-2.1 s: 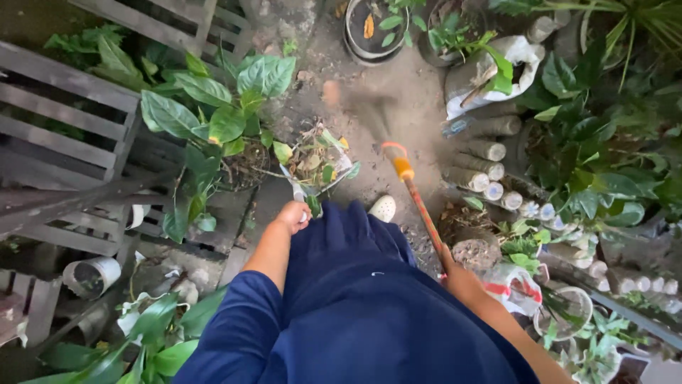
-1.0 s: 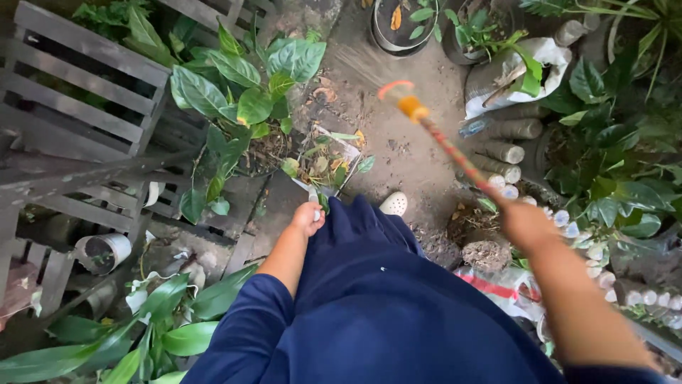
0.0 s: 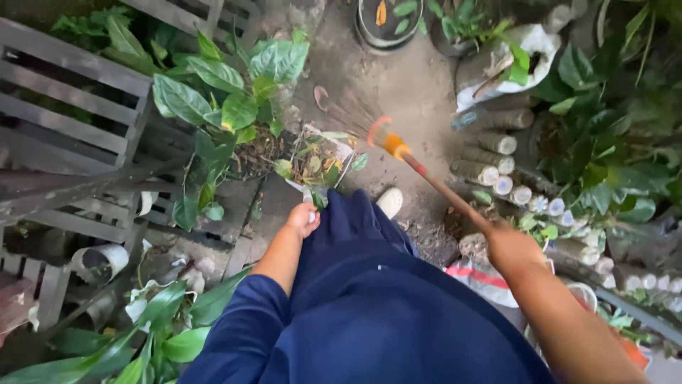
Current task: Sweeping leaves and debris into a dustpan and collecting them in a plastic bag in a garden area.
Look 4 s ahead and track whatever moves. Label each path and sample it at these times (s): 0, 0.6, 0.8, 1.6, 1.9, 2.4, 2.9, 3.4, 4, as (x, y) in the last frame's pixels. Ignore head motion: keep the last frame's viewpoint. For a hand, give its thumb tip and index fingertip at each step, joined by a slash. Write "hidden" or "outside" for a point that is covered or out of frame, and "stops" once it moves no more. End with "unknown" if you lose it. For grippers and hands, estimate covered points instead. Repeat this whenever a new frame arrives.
stick broom with red striped handle: (426, 174) (424, 187) (434, 175) (433, 178) (442, 156) (469, 197) (427, 230) (475, 232) (444, 281)
white long-handled dustpan: (319, 165) (320, 162) (322, 163) (321, 163) (321, 162) (323, 160) (322, 166) (325, 173) (324, 203)
pile of leaves and debris: (318, 161) (318, 158) (321, 158) (320, 160) (320, 157) (321, 157) (322, 162) (324, 170) (323, 199)
left hand: (317, 205)/(317, 204) (316, 204)/(316, 203) (316, 204)/(316, 203) (316, 204)/(315, 204) (317, 204)/(316, 205) (316, 201)/(315, 201) (313, 201)/(313, 199) (309, 208)/(308, 206) (304, 232)/(301, 231)
right hand: (499, 244)/(469, 214) (501, 263)/(490, 230) (496, 242)/(492, 218) (505, 234)/(487, 212) (503, 217)/(495, 205) (527, 286)/(522, 254) (447, 316)/(452, 290) (466, 285)/(477, 267) (454, 346)/(457, 319)

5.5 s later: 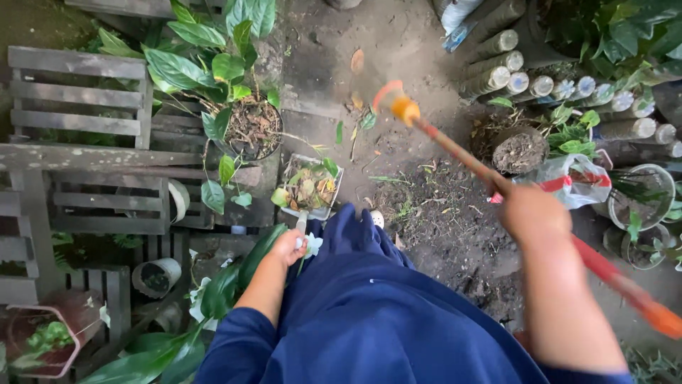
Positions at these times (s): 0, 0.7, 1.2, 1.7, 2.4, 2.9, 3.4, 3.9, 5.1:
stick broom with red striped handle: (453, 147) (461, 192) (407, 240) (477, 197) (404, 279) (393, 171) (384, 274) (451, 268) (410, 240)
white long-handled dustpan: (309, 190) (322, 183) (320, 184) (324, 177) (319, 181) (314, 176) (316, 178) (347, 182) (318, 256)
pile of leaves and debris: (309, 187) (320, 178) (317, 179) (328, 172) (318, 174) (315, 171) (308, 175) (349, 178) (318, 251)
left hand: (303, 231)/(306, 233) (312, 217)/(311, 218) (309, 214)/(306, 216) (305, 213)/(304, 213) (299, 211)/(297, 212) (302, 209)/(303, 209) (300, 210)/(301, 212) (310, 227)/(312, 226) (312, 289)/(311, 291)
right hand: (506, 198)/(490, 177) (499, 260)/(498, 237) (446, 305)/(441, 276) (496, 262)/(501, 241) (436, 370)/(443, 336) (415, 222)/(415, 203) (423, 358)/(421, 327) (456, 376)/(467, 355) (452, 296)/(443, 272)

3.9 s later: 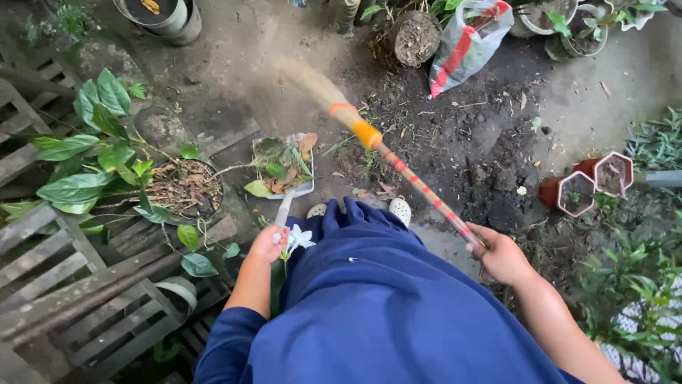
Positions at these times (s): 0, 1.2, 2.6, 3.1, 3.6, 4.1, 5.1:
stick broom with red striped handle: (403, 169) (358, 173) (383, 206) (403, 188) (423, 150) (429, 179) (389, 177)
white long-handled dustpan: (285, 170) (312, 245) (320, 292) (321, 291) (314, 286) (301, 280) (310, 217)
pile of leaves and debris: (283, 164) (310, 241) (305, 283) (307, 283) (304, 276) (297, 271) (308, 212)
left hand: (282, 227)/(286, 225) (327, 275)/(328, 277) (348, 357)/(351, 348) (352, 378)/(350, 364) (341, 374)/(338, 359) (327, 364)/(326, 349) (317, 246)/(316, 248)
right hand: (467, 248)/(467, 225) (425, 190)/(404, 177) (440, 200)/(413, 196) (466, 169)/(440, 172) (496, 135)/(470, 136) (502, 153)/(477, 156) (449, 209)/(428, 192)

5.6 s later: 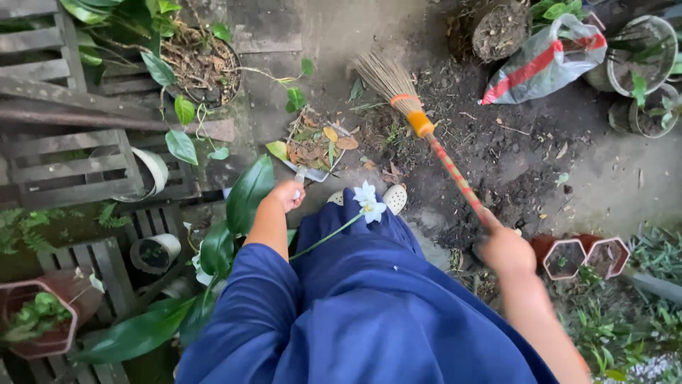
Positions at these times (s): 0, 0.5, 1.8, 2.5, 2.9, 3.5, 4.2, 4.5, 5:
stick broom with red striped handle: (442, 156) (429, 198) (414, 222) (407, 251) (460, 288) (458, 303) (421, 309) (369, 268) (428, 311)
white long-handled dustpan: (313, 149) (311, 147) (295, 162) (311, 171) (332, 168) (335, 171) (330, 166) (330, 170) (354, 137)
pile of leaves and debris: (313, 144) (312, 143) (295, 158) (312, 167) (333, 166) (335, 167) (339, 160) (332, 165) (356, 132)
left hand: (304, 185)/(303, 187) (301, 183)/(301, 184) (278, 202)/(280, 200) (280, 214)/(278, 208) (291, 207)/(291, 202) (306, 199)/(304, 202) (295, 194)/(293, 192) (294, 194)/(294, 193) (299, 174)/(304, 167)
right hand: (484, 239)/(481, 209) (490, 295)/(490, 265) (476, 301)/(472, 268) (453, 348)/(460, 321) outside/(483, 368) outside/(468, 382) outside outside outside

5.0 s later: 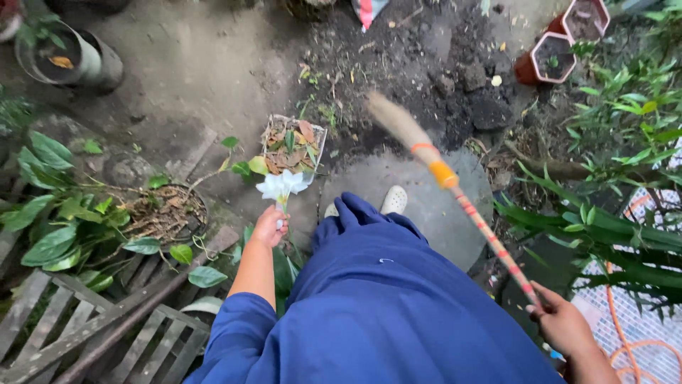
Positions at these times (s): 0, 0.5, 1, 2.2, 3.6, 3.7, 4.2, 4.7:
stick broom with red striped handle: (469, 208) (497, 161) (568, 77) outside outside outside outside hidden
white long-handled dustpan: (292, 151) (290, 86) (351, 38) outside outside outside outside outside
pile of leaves and debris: (290, 147) (291, 77) (351, 30) outside outside outside outside outside
left hand: (284, 213)/(283, 205) (279, 162)/(272, 153) (340, 118)/(331, 114) outside outside outside outside outside
right hand: (526, 308)/(529, 284) (540, 253)/(550, 234) (668, 140)/(672, 113) outside outside outside outside outside

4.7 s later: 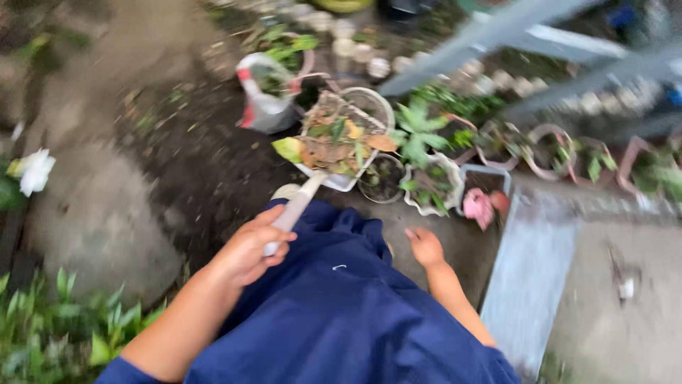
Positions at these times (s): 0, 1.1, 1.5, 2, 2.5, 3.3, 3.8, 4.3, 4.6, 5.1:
white long-handled dustpan: (334, 145) (254, 68) (270, 16) (271, 9) (241, 27) (166, 91) (153, 95) (138, 92) (137, 90) (147, 103)
plastic bag with red stripe: (267, 93) (267, 93) (267, 93) (261, 96) (250, 108) (215, 163) (201, 160) (211, 161) (203, 159) (208, 164)
pile of leaves and debris: (332, 139) (248, 66) (266, 18) (266, 13) (237, 30) (170, 97) (161, 99) (199, 145) (199, 138) (207, 145)
left hand: (285, 234)/(283, 207) (221, 173)/(226, 171) (234, 144)/(238, 147) (266, 104)/(262, 113) (253, 112)/(253, 113) (207, 164)/(207, 165) (188, 156)/(187, 157) (181, 162)/(180, 162) (176, 159)/(174, 159) (188, 165)/(186, 164)
right hand: (406, 237)/(408, 236) (324, 92)/(315, 102) (354, 34)/(342, 43) (346, 29)/(339, 29) (295, 57)/(301, 50) (248, 107)/(240, 94) (235, 109)/(228, 93) (224, 120)/(218, 99) (226, 124)/(217, 99) (263, 120)/(248, 102)

